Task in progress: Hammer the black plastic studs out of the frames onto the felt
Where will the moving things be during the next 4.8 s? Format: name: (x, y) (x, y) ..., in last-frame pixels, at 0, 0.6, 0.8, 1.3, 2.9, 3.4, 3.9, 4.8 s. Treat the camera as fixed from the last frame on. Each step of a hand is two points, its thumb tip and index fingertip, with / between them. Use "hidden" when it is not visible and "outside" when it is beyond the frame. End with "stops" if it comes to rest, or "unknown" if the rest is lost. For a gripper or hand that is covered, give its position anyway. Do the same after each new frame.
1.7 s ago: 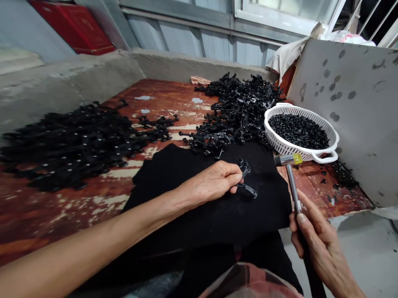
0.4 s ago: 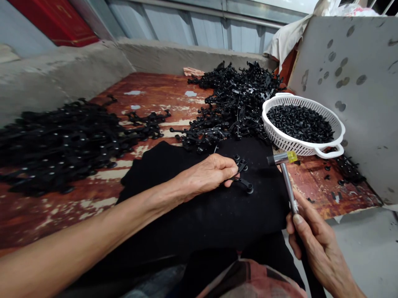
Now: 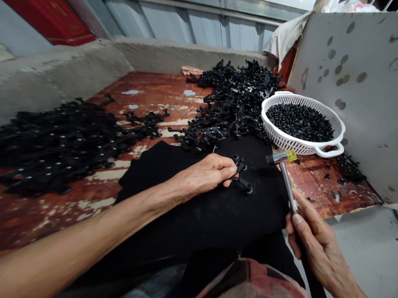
small mallet with yellow and black tips: (293, 206) (291, 207) (287, 202) (276, 192) hidden hidden (277, 211) (286, 204)
black plastic stud frame: (239, 175) (239, 175) (238, 174) (236, 177) (84, 134) hidden hidden hidden
black plastic stud frame: hidden hidden hidden hidden hidden (207, 143) (181, 146) (254, 210)
left hand: (240, 172)/(233, 183) (239, 173)/(229, 184) (239, 173)/(231, 184) (238, 173)/(228, 183) (68, 113)/(87, 128) (212, 150)/(210, 146) (185, 132)/(184, 131) (254, 210)/(252, 210)
right hand: (294, 212)/(289, 190) (291, 216)/(285, 190) (288, 214)/(280, 180) (285, 208)/(271, 174) unknown

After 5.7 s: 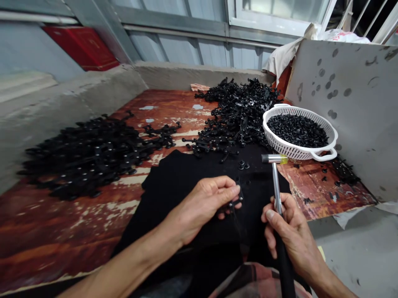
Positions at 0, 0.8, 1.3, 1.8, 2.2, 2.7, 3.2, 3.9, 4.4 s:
black plastic stud frame: (236, 201) (231, 173) (231, 174) (231, 175) stops
left hand: (249, 189)/(236, 199) (237, 164)/(227, 173) (237, 165)/(228, 174) (238, 164)/(230, 175) (237, 166)/(228, 173) stops
right hand: (266, 207)/(271, 207) (275, 210)/(276, 211) (274, 210)/(277, 211) (278, 204)/(273, 192) (278, 202)/(274, 190) (277, 203)/(273, 191) (279, 204)/(274, 192) stops

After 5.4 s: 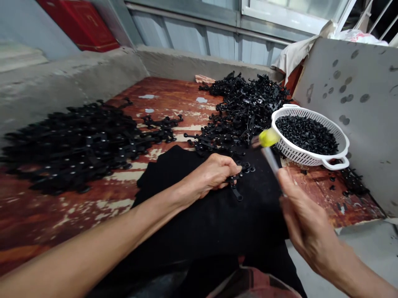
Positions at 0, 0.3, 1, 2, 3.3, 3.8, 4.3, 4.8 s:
small mallet with yellow and black tips: (283, 182) (279, 184) (300, 204) (297, 208) (296, 210) (295, 211) (295, 210) (278, 184)
black plastic stud frame: (235, 180) (235, 180) (234, 177) (239, 166) stops
left hand: (241, 169)/(236, 177) (242, 170)/(236, 177) (240, 171)/(232, 179) (241, 161)/(232, 171) (240, 161)/(230, 171) (241, 160)/(230, 170) (240, 160)/(230, 170) (237, 162)/(232, 172)
right hand: (285, 205)/(277, 169) (285, 205)/(273, 173) (299, 205)/(296, 183) (297, 208)/(291, 190) (298, 214)/(291, 193) (296, 216)/(292, 193) (297, 215)/(292, 192) (281, 197)/(269, 169)

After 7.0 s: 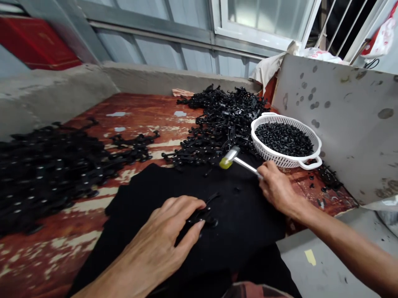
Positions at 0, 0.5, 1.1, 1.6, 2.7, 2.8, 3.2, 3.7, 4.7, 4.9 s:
small mallet with yellow and black tips: (261, 175) (274, 173) (242, 184) (256, 183) (243, 197) (245, 198) (249, 197) (253, 196) (279, 203) (279, 203)
black plastic stud frame: (204, 212) (204, 218) (199, 224) (196, 233) (221, 222) (225, 223) (233, 220) (233, 214) (225, 194) (224, 193)
left hand: (202, 217)/(208, 208) (197, 223)/(205, 212) (181, 229)/(201, 219) (178, 226)/(197, 224) (225, 223)/(225, 219) (230, 222)/(229, 223) (236, 212)/(234, 223) (230, 209)/(229, 218) (223, 188)/(221, 197) (224, 187)/(223, 197)
right hand: (254, 181)/(255, 174) (263, 180)/(263, 175) (232, 193)/(232, 185) (247, 186)/(251, 191) (235, 201)/(242, 213) (234, 203)/(244, 215) (235, 205)/(244, 212) (240, 198)/(245, 205) (268, 201)/(270, 205) (268, 201)/(270, 206)

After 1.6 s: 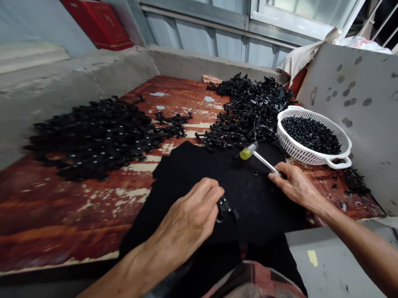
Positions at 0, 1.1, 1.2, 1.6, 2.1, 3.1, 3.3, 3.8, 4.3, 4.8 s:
small mallet with yellow and black tips: (278, 174) (271, 182) (274, 184) (278, 183) (281, 183) (304, 195) (303, 195) (302, 195) (302, 194) (292, 195)
black plastic stud frame: (225, 207) (250, 201) (254, 202) (260, 201) (260, 196) (250, 178) stops
left hand: (210, 197)/(225, 199) (254, 202)/(252, 200) (258, 202)/(254, 203) (263, 195)/(259, 205) (257, 191)/(255, 200) (249, 172)/(245, 180) (250, 172)/(246, 181) stops
right hand: (268, 175)/(272, 181) (265, 184)/(268, 197) (264, 186)/(271, 199) (265, 188)/(271, 196) (271, 182)/(272, 191) (295, 190)/(292, 196) (295, 191)/(292, 197) (291, 190)/(290, 196) (291, 190)/(290, 197) (291, 192)/(281, 189)

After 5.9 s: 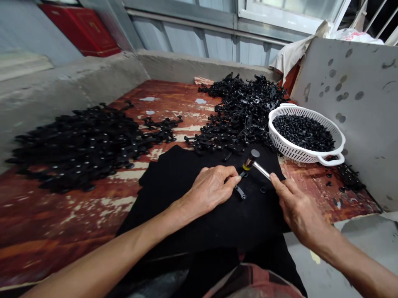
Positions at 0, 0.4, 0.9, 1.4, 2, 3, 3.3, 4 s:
small mallet with yellow and black tips: (277, 183) (296, 200) (299, 204) (299, 204) (301, 207) (337, 223) (318, 217) (279, 201)
black plastic stud frame: (238, 184) (233, 181) (244, 187) (245, 187) (245, 187) (248, 185) (248, 185) (167, 151)
left hand: (238, 177)/(236, 188) (249, 179)/(233, 184) (253, 178)/(245, 178) (253, 179)/(247, 180) (253, 179)/(246, 180) (255, 181)/(249, 179) (255, 180)/(248, 180) (184, 145)/(167, 147)
right hand: (287, 198)/(269, 177) (296, 199)/(289, 187) (298, 203)/(292, 190) (297, 204)/(291, 190) (301, 213)/(294, 193) (329, 236)/(329, 205) (318, 225)/(307, 200) (277, 197)/(273, 186)

